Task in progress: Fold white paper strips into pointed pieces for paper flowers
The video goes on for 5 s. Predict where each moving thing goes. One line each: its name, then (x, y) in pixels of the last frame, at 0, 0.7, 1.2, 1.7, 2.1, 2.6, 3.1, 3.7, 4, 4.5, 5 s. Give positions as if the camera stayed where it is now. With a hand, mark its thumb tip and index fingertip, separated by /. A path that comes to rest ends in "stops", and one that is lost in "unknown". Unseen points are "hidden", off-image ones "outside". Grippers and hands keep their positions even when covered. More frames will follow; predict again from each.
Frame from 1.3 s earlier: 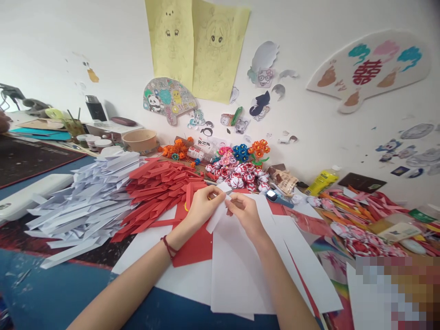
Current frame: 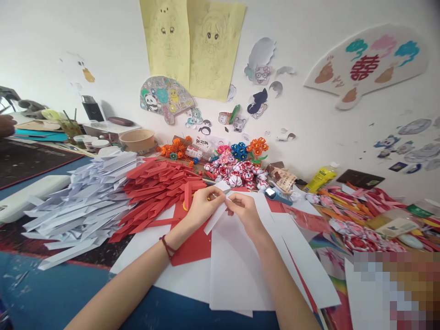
folded white paper strip: (217, 215) (226, 207) (237, 201) (238, 195) (237, 192) (233, 190) (225, 198) (230, 195) stops
left hand: (224, 196)/(225, 199) (229, 197)/(225, 207) (232, 201)/(225, 213) (231, 195)/(224, 212) (234, 199)/(230, 208) (225, 195)/(225, 196) (215, 188)/(215, 189) (219, 186)/(220, 186) (222, 187)/(220, 187) (224, 190)/(221, 192) (226, 192)/(220, 193)
right hand: (225, 199)/(227, 206) (236, 193)/(236, 198) (249, 189)/(249, 192) (249, 187)/(243, 185) (239, 190)/(234, 183) (232, 195)/(228, 193) (221, 202)/(219, 201) (229, 195)/(225, 198) (232, 195)/(226, 195) (229, 197)/(225, 198) (229, 198)/(233, 207)

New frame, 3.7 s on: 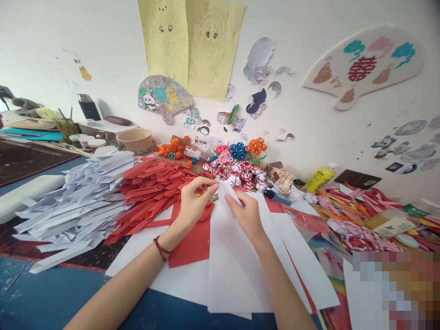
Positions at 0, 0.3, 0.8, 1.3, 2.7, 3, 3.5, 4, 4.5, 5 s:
folded white paper strip: (229, 195) (232, 195) (231, 196) (231, 197) (231, 207) (231, 207) (234, 206) (227, 216) stops
left hand: (218, 186)/(218, 186) (221, 188)/(219, 188) (223, 190)/(219, 193) (224, 193)/(219, 194) (224, 193)/(222, 200) (223, 193)/(221, 200) (225, 195)/(223, 203) stops
right hand: (228, 196)/(224, 198) (231, 195)/(225, 196) (228, 197)/(224, 199) (227, 198)/(231, 208) (228, 201)/(234, 211) (229, 199)/(237, 210) (232, 197)/(237, 208) (225, 206)/(228, 211) (227, 202)/(228, 207) (225, 206)/(225, 211)

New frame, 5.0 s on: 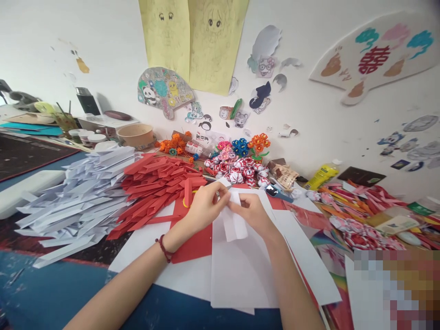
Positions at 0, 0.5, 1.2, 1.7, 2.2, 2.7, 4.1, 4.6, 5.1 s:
folded white paper strip: (234, 214) (234, 182) (233, 179) (228, 181) (230, 179) (233, 179) (239, 181) stops
left hand: (229, 194)/(228, 199) (220, 182)/(217, 186) (229, 197)/(225, 196) (227, 199)/(229, 200) (227, 192)/(227, 190) (225, 189)/(227, 190) (228, 194)/(229, 188) stops
right hand: (228, 203)/(229, 208) (235, 191)/(237, 187) (234, 191)/(233, 197) (237, 191)/(236, 200) (234, 192)/(234, 198) (229, 196)/(228, 198) stops

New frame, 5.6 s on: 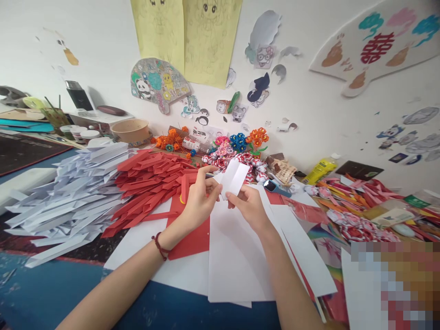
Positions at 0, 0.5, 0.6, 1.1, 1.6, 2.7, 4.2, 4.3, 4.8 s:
folded white paper strip: (234, 179) (241, 174) (242, 174) (240, 176) (238, 177) (228, 193) (232, 189) stops
left hand: (222, 187)/(218, 172) (231, 191)/(227, 200) (231, 190)/(226, 201) (228, 190)/(223, 201) (224, 185)/(220, 194) (221, 186)/(218, 190) (228, 188)/(222, 190) stops

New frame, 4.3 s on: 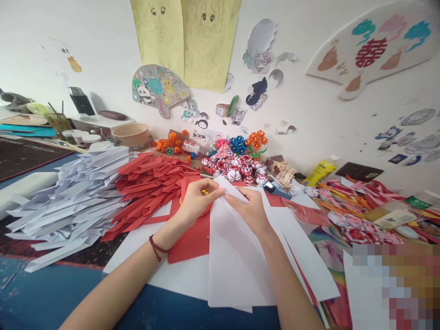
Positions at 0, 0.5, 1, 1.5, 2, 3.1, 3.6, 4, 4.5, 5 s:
right hand: (228, 194)/(226, 196) (227, 195)/(226, 198) (229, 196)/(228, 199) (228, 196)/(230, 200) (230, 193)/(233, 203) (228, 194)/(235, 206) (228, 193)/(236, 205) (231, 193)/(231, 198) stops

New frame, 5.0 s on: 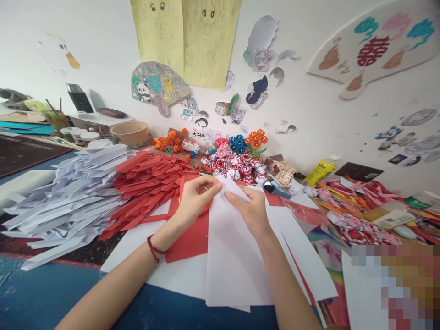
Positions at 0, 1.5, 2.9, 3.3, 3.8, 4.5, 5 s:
folded white paper strip: (233, 193) (230, 194) (233, 195) (233, 195) (235, 195) (231, 200) (226, 204)
left hand: (224, 186)/(220, 188) (221, 188)/(219, 195) (224, 191)/(223, 198) (220, 194)/(220, 197) (226, 190)/(227, 190) (223, 188)/(222, 191) (221, 186)/(220, 190)

